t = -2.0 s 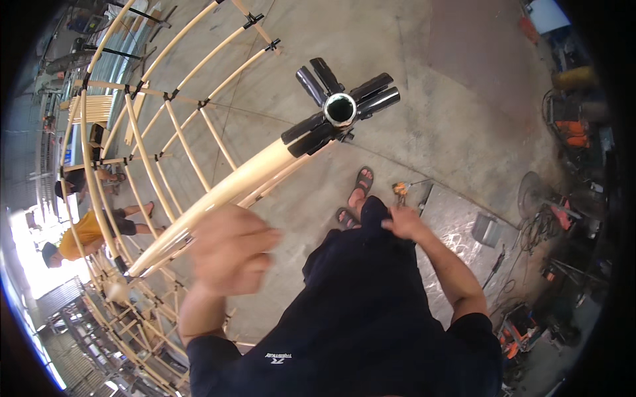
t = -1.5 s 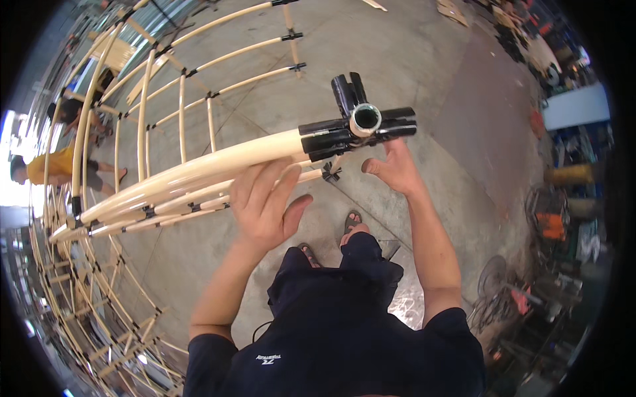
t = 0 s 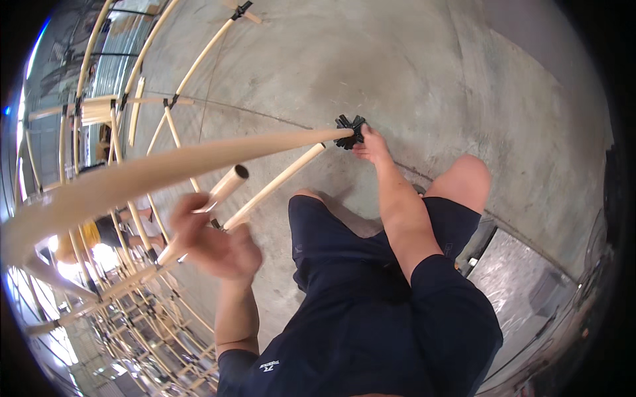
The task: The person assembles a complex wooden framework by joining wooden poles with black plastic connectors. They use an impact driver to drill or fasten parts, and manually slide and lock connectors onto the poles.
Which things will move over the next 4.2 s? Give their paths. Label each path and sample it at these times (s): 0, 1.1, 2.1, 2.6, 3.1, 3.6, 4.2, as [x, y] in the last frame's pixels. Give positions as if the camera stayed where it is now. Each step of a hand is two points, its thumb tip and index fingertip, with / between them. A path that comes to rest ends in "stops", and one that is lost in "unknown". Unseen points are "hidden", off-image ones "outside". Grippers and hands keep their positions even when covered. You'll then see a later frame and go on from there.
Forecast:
black multi-way pole connector: [349, 131] [357, 127] [362, 126] [359, 131] [358, 133] [354, 131] [338, 132]
left hand: [251, 227]/[198, 200] [98, 232]/[134, 151] [122, 207]/[151, 138] [116, 207]/[150, 141] [110, 244]/[141, 165] [116, 220]/[142, 145] [115, 196]/[142, 139]
right hand: [363, 122]/[364, 128] [368, 119]/[358, 124] [367, 116]/[358, 125] [362, 117]/[353, 126] [367, 121]/[353, 130] [356, 121]/[351, 132] [348, 120]/[338, 129]

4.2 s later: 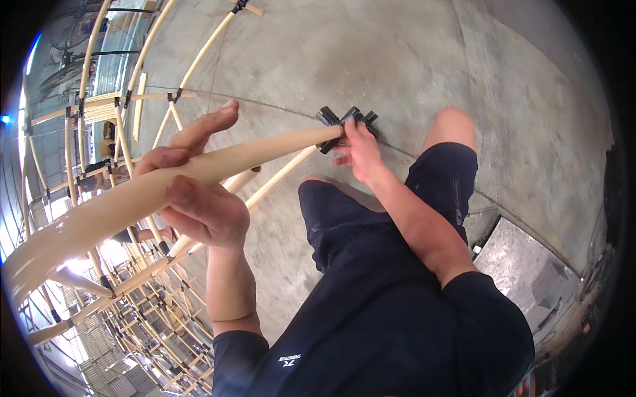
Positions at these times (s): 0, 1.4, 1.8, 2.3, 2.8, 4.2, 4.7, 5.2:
black multi-way pole connector: [340, 127] [266, 145] [277, 142] [251, 153] [197, 168] [117, 196] [119, 204] [102, 203]
beige crossbar pole: [224, 195] [224, 195] [224, 195] [224, 195] [224, 195] [192, 194] [200, 195] [197, 193]
left hand: [165, 192]/[181, 145] [41, 316]/[26, 281] unknown
right hand: [350, 117]/[340, 125] [259, 134]/[266, 151] [289, 134]/[279, 134] [276, 143]/[248, 144] [232, 162]/[192, 146] [86, 202]/[134, 183] [95, 205]/[141, 187] [140, 247]/[160, 237]

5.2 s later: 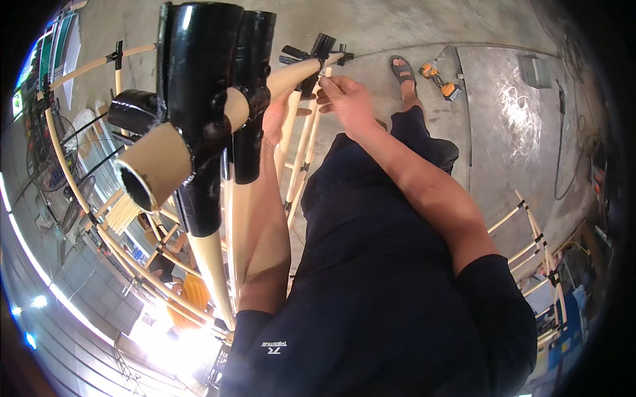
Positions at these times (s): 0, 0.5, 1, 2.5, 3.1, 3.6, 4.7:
beige crossbar pole: [286, 134] [289, 130] [288, 127] [285, 146] [285, 146] [283, 133] [298, 165]
left hand: [294, 77]/[303, 73] [285, 74]/[293, 70] [296, 73]/[302, 72] [314, 91]/[313, 72] [312, 88]/[312, 71] [310, 68]/[311, 66] [308, 98]/[294, 79]
right hand: [323, 78]/[321, 85] [323, 76]/[323, 77] [324, 75]/[324, 74] [326, 76]/[325, 71] [324, 69]/[322, 78] [310, 78]/[312, 77] [322, 79]/[319, 72]

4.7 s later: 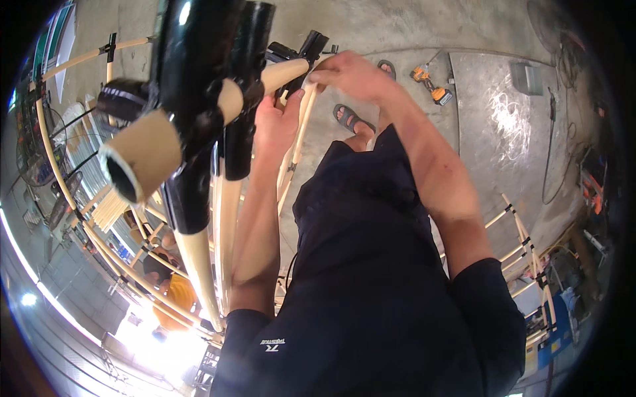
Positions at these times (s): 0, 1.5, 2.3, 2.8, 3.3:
right hand: [313, 78]/[311, 71] [300, 32]/[303, 31] [325, 82]/[315, 77] [311, 78]/[309, 74] [309, 81]/[307, 74]

